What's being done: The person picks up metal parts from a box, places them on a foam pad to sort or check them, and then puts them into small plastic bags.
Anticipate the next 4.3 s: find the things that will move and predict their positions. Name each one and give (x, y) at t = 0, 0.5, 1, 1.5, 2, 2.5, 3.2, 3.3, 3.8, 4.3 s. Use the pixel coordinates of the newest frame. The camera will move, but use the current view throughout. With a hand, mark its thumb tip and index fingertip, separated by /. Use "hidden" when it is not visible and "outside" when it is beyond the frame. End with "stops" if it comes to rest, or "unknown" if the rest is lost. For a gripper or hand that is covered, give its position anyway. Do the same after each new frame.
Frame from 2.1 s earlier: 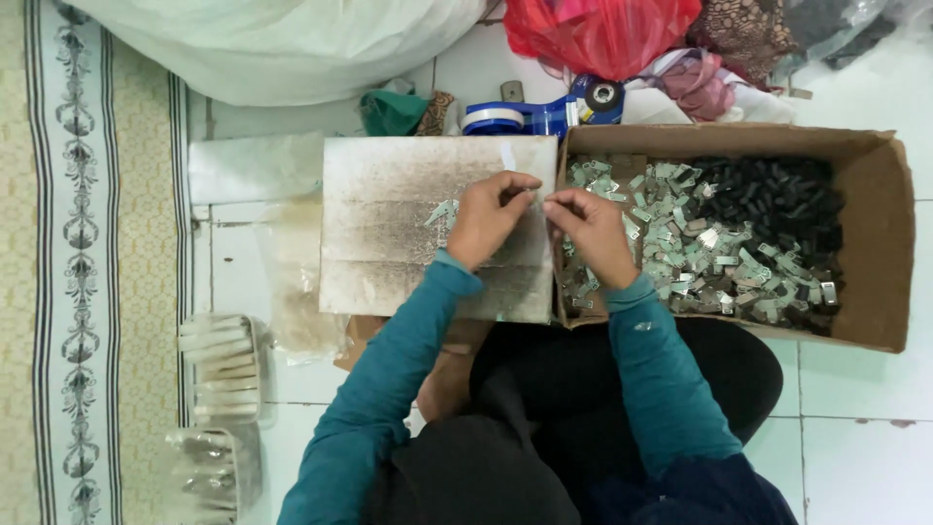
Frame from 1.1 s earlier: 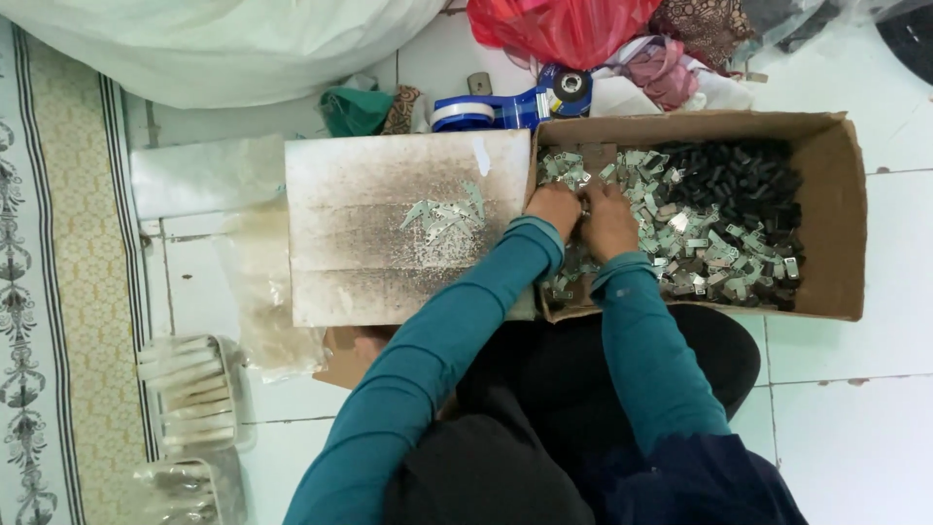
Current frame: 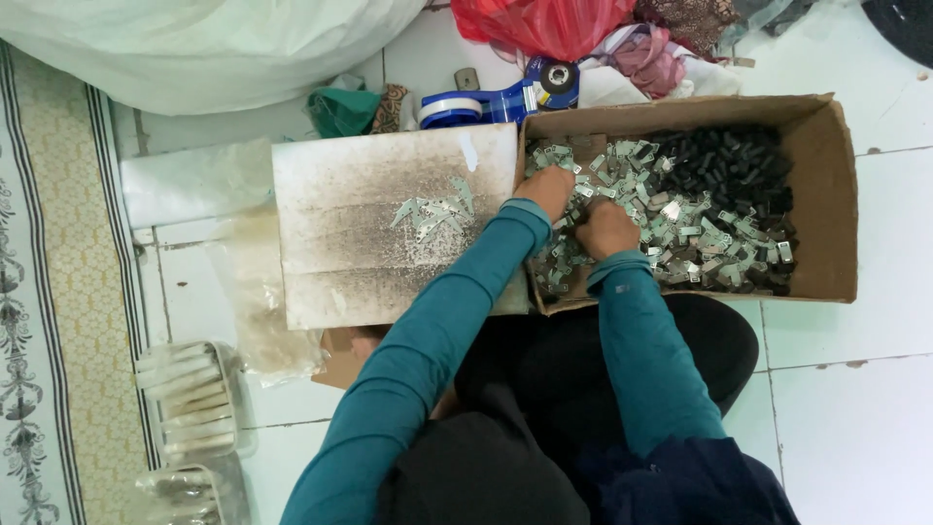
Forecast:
small silver metal plate: hidden (580, 175) (454, 188) hidden hidden hidden hidden hidden hidden hidden
small silver metal plate: hidden hidden hidden hidden hidden (569, 196) (435, 200) hidden hidden hidden
left hand: (556, 187)/(559, 191) (575, 176)/(582, 156) (447, 198)/(442, 169) (550, 214)/(565, 204) (550, 213)/(549, 224) (561, 207)/(572, 185) (440, 200)/(436, 175) (491, 204)/(500, 177) (548, 195)/(549, 199) (546, 196)/(551, 192)
right hand: (583, 227)/(589, 222) (580, 188)/(586, 184) (469, 202)/(469, 185) (585, 218)/(591, 210) (561, 231)/(565, 228) (568, 205)/(576, 197) (517, 196)/(515, 186) (558, 196)/(560, 185) (561, 239)/(562, 241) (560, 213)/(560, 205)

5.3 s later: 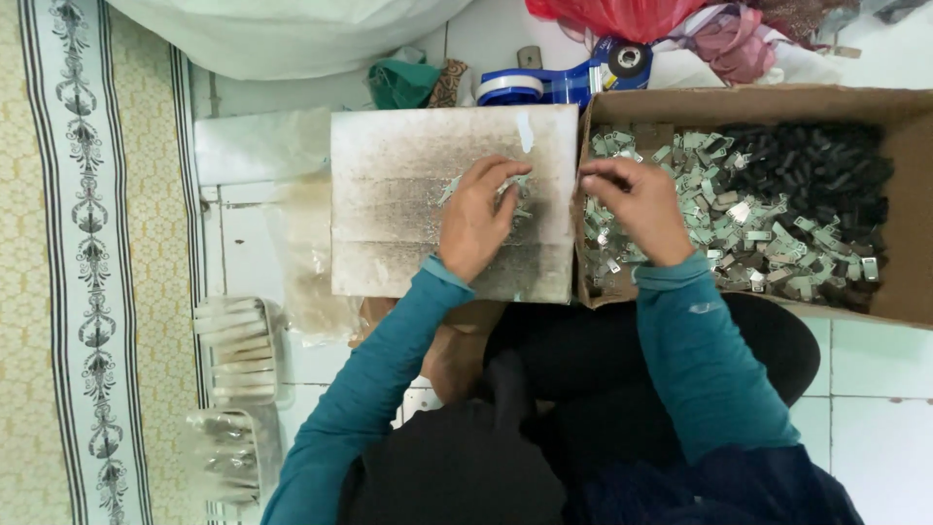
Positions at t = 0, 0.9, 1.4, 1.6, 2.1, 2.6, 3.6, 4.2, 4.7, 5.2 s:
small clear plastic bag: hidden hidden hidden hidden hidden hidden hidden (285, 225) (101, 209) (300, 242)
left hand: (511, 188)/(528, 167) (599, 211)/(617, 204) (595, 192)/(613, 182) (597, 190)/(613, 181) (597, 188)/(613, 182) (596, 191)/(610, 183) (293, 226)/(301, 210) (274, 242)/(254, 219) (100, 202)/(54, 163) (205, 209)/(135, 165)
right hand: (582, 181)/(581, 168) (641, 219)/(624, 201) (619, 247)/(614, 240) (608, 288)/(610, 295) (596, 265)/(605, 265) (603, 236)/(613, 234) (400, 240)/(409, 231) (321, 251)/(319, 243) (200, 248)/(217, 159) (337, 243)/(359, 250)

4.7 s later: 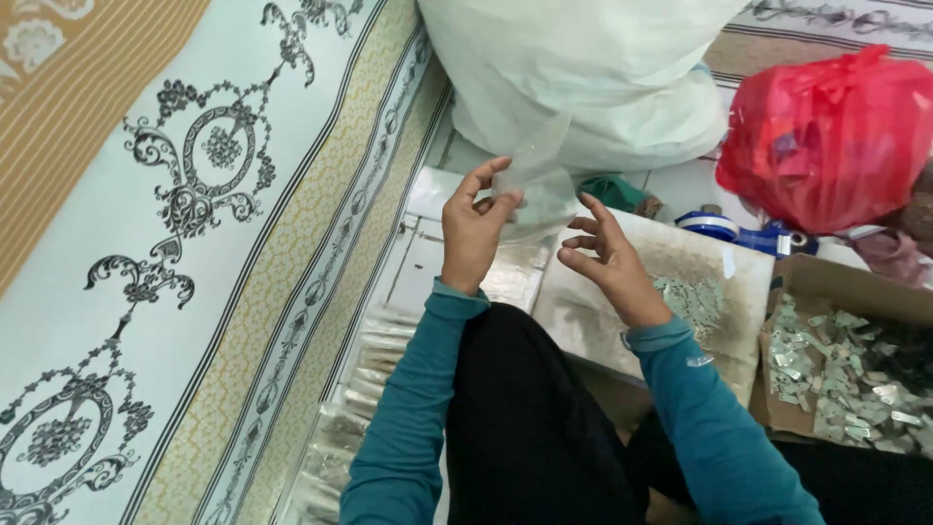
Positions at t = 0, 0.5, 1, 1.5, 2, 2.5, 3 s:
small clear plastic bag: (534, 197) (635, 273) (647, 309) (711, 369) (693, 293) (678, 316) (691, 298)
left hand: (516, 192)/(505, 157) (605, 223)/(579, 177) (636, 268)/(599, 254) (689, 356)/(746, 348) (632, 244)/(651, 234) (692, 283)/(685, 261) (666, 274)/(686, 262)
right hand: (560, 250)/(585, 195) (672, 284)/(676, 296) (683, 316)/(681, 319) (767, 319)/(728, 330) (738, 297)/(739, 280) (691, 289)/(717, 241) (712, 283)/(739, 240)

